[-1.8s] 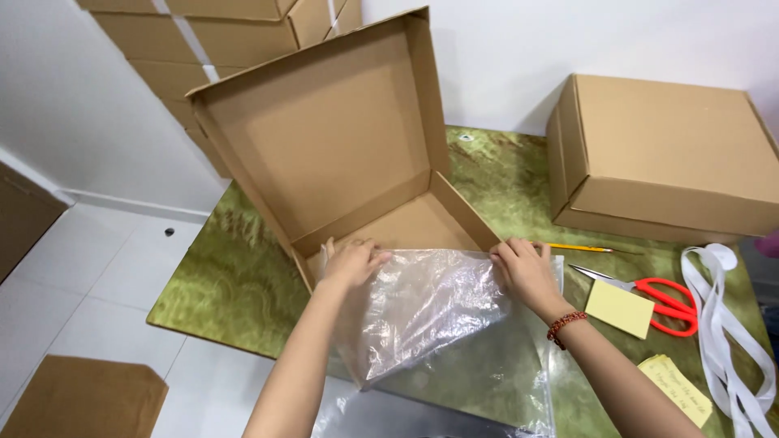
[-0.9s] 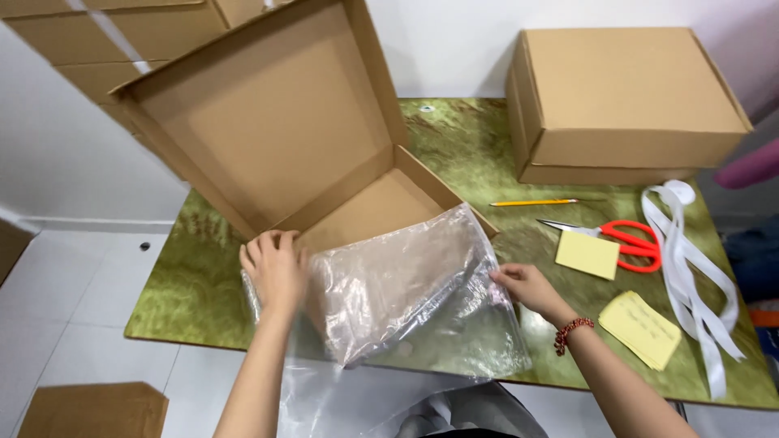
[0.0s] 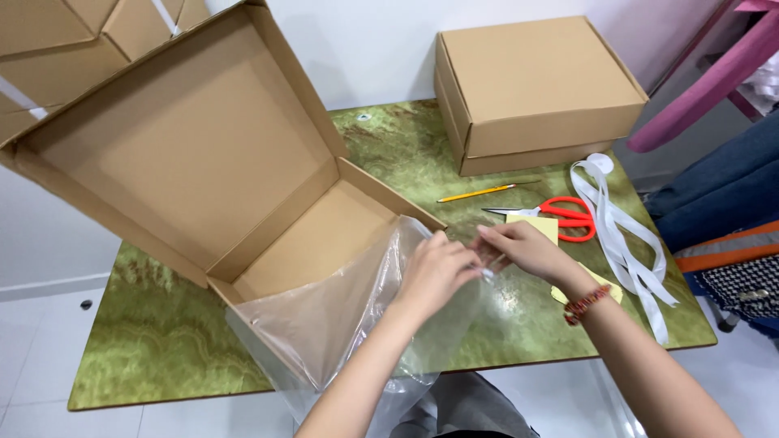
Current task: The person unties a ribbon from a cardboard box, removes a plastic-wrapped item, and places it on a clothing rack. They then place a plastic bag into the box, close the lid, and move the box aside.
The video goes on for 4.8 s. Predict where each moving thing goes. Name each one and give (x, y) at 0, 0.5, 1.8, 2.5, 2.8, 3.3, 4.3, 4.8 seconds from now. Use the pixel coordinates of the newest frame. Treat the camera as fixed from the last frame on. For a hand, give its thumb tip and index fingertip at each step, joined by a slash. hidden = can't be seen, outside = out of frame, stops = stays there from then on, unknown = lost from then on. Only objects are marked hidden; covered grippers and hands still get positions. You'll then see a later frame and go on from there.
clear plastic zip bag: (359, 328) (380, 322) (409, 320) (449, 295) (425, 298) (405, 306) (408, 285) (414, 176)
brown cardboard box with hinged lid: (256, 213) (256, 213) (256, 213) (256, 213) (256, 213) (275, 214) (187, 266) (187, 266)
left hand: (480, 276)/(476, 270) (514, 239)/(510, 238) (481, 201)/(476, 213) (385, 172)/(383, 178) (407, 194)/(398, 191) (273, 315)/(256, 297) (328, 345)/(323, 338) (297, 153)/(310, 158)
right hand: (473, 233)/(468, 251) (514, 247)/(509, 255) (553, 200)/(545, 225) (591, 196)/(586, 203) (432, 202)/(429, 182) (357, 215)/(348, 215) (418, 140)/(411, 136) (537, 90)/(517, 83)

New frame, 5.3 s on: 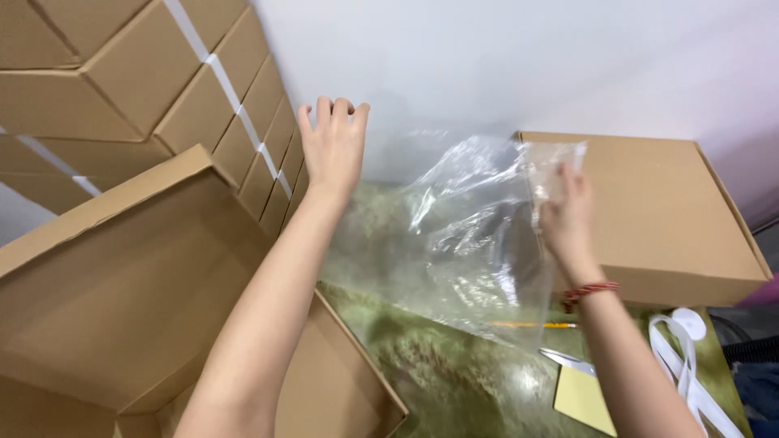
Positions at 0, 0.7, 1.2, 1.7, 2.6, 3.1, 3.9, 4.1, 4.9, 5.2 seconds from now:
clear plastic zip bag: (448, 231) (402, 239) (416, 246) stops
brown cardboard box with hinged lid: (170, 347) (170, 347) (198, 358) (238, 340) (269, 419) (264, 401) (253, 382) (244, 388) stops
left hand: (341, 133)/(360, 123) (413, 303)/(399, 280) (329, 364)/(329, 347) outside outside outside outside outside outside outside
right hand: (551, 207)/(562, 164) (436, 279)/(439, 257) (347, 249)/(346, 234) (286, 263)/(293, 276) (351, 432)/(330, 409) outside (343, 354)/(336, 350) (334, 347)/(326, 324) (295, 354)/(305, 328) (339, 335)/(348, 297)

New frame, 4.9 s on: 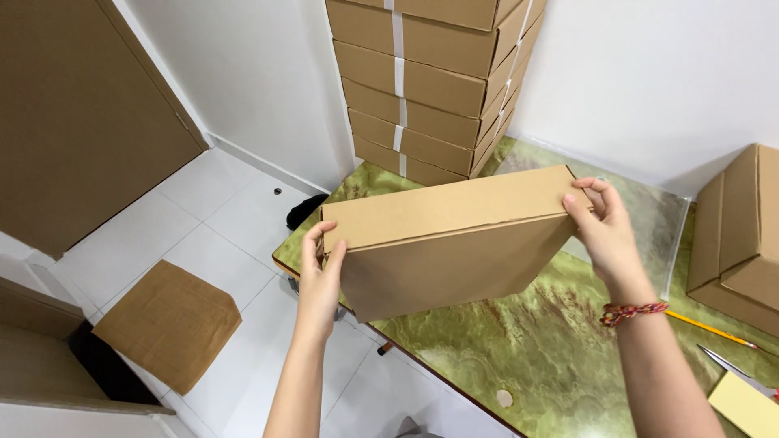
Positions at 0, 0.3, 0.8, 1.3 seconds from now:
brown cardboard box with hinged lid: (450, 243) (451, 246) (498, 277) outside
left hand: (335, 239)/(336, 225) (342, 249)/(315, 216) (352, 256)/(378, 246) (602, 212)/(610, 192)
right hand: (568, 196)/(575, 185) (582, 211)/(596, 188) (645, 260)/(641, 246) outside

